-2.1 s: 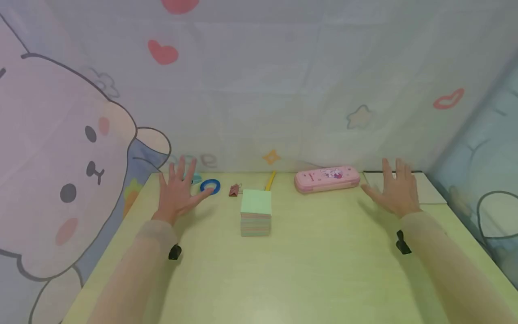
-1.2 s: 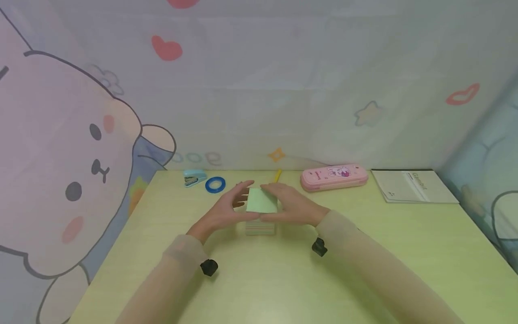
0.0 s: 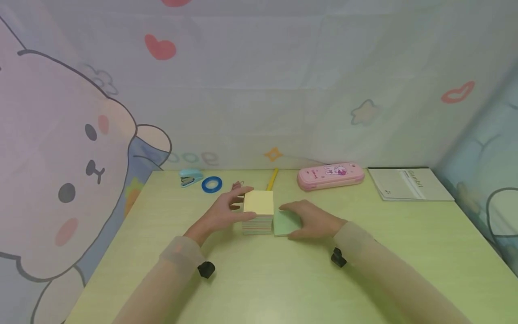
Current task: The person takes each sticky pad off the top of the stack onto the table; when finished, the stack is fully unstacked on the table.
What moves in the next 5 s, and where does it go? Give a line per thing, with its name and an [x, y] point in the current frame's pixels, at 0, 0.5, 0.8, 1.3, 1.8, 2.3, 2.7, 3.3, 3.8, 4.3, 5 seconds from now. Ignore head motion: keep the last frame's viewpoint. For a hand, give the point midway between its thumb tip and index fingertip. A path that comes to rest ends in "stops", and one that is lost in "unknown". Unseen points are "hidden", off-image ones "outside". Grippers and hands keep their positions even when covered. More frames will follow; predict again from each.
yellow sticky note pad: [259, 202] [259, 202] [259, 202] [259, 203] [276, 204] [310, 215] [313, 220] [313, 221] [313, 223] stops
pink sticky note pad: hidden hidden hidden hidden [257, 205] [257, 205] [257, 205] [257, 205] [257, 205] [257, 205] [309, 206]
right hand: [281, 218] [280, 218] [279, 216] [256, 199] [271, 200] [304, 209] [305, 214] [306, 216] [276, 205] [254, 204] [302, 202]

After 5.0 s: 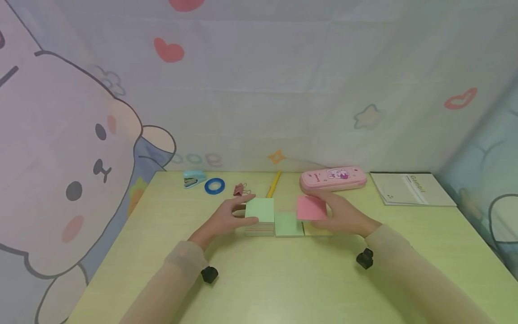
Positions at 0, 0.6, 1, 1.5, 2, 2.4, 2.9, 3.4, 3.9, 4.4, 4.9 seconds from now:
pink sticky note pad: [312, 208] [349, 222] [346, 223] stops
green sticky note pad: [261, 210] [261, 210] [261, 210] [261, 210] [261, 210] [261, 210] [260, 210] [294, 209] [356, 212] [377, 221] [374, 222]
right hand: [304, 204] [339, 218] [336, 218] [336, 219] [312, 204] [269, 207] [257, 207] [288, 205] [345, 209] [365, 217] [363, 220]

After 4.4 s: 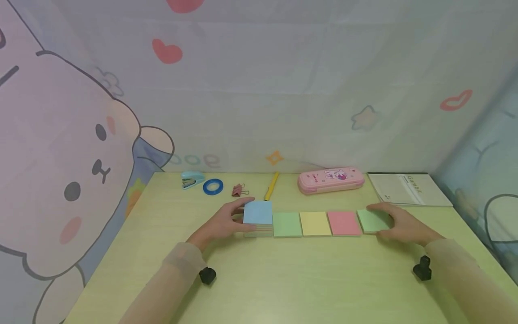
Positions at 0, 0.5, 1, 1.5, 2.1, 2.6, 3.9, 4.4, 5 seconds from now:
blue sticky note pad: [257, 212] [257, 212] [257, 212] [257, 212] [257, 212] [259, 212] [278, 262] [277, 262] [261, 256]
right hand: [362, 217] [361, 220] [360, 220] [341, 206] [274, 206] [262, 208] [279, 257] [284, 255] [269, 251]

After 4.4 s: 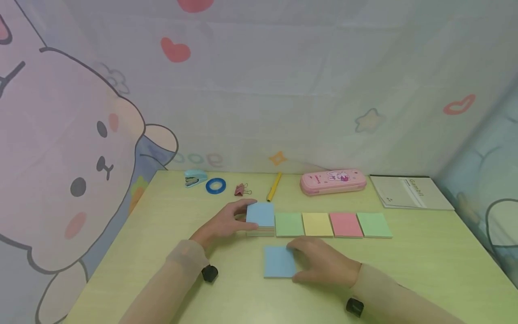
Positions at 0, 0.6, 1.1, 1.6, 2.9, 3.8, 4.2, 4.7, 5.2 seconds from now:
blue sticky note pad: [279, 262] [263, 256] stops
blue sticky note pad: [260, 214] [260, 214] [260, 214] [260, 214] [260, 214] [300, 229] [303, 255] [304, 260] [294, 256]
right hand: [286, 255] [272, 251] [270, 250] [269, 250] [260, 212] [297, 228] [300, 251] [301, 255] [292, 252]

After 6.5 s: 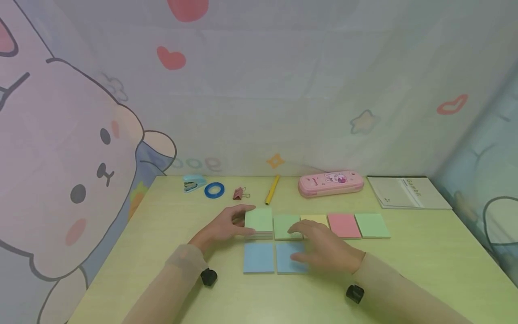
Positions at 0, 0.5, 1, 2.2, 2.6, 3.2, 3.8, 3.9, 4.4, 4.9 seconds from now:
green sticky note pad: [259, 220] [259, 220] [261, 220] [327, 252] [326, 258] [324, 257] stops
right hand: [286, 239] [261, 219] [262, 219] [323, 248] [321, 253] [319, 253] [319, 252] [319, 253] [306, 235] [264, 220]

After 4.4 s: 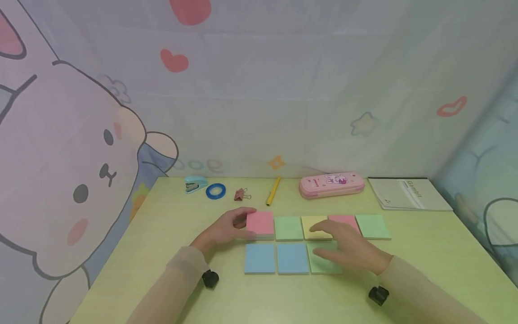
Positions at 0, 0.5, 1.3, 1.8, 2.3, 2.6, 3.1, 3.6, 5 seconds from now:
pink sticky note pad: [260, 223] [260, 223] [265, 219] [317, 224] [356, 249] [358, 256] [356, 257] [355, 257] [346, 253]
right hand: [307, 235] [265, 220] [266, 218] [314, 224] [350, 247] [352, 252] [348, 251] [348, 251] [290, 214]

